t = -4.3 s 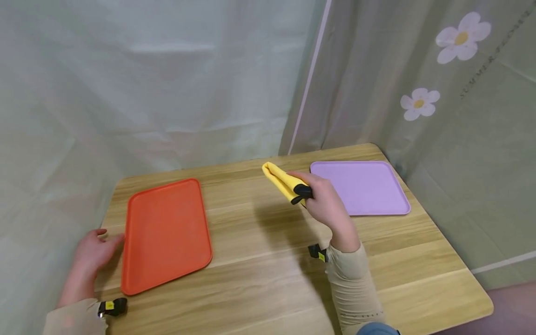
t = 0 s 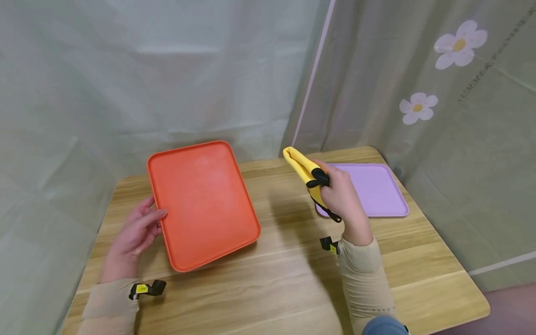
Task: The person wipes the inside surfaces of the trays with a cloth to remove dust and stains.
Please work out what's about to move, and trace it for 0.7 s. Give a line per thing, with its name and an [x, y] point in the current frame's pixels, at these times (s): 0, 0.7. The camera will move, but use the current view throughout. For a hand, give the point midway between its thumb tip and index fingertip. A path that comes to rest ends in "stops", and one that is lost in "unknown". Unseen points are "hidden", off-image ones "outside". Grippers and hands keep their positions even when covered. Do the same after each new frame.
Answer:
yellow cloth with black trim: [309, 178] [298, 169]
orange-red plastic tray: [204, 203] [243, 200]
left hand: [157, 202] [198, 197]
right hand: [307, 171] [298, 163]

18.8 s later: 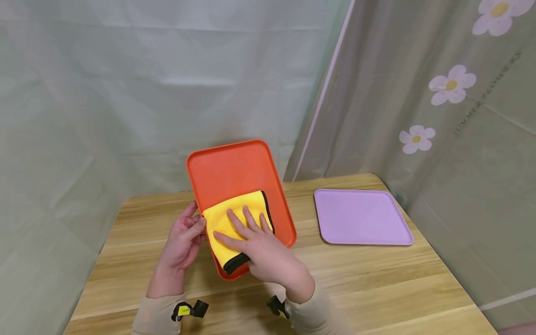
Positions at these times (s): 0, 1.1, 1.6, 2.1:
yellow cloth with black trim: [239, 229] [244, 228] [257, 223] [259, 223]
right hand: [226, 246] [233, 246] [246, 237] [246, 236]

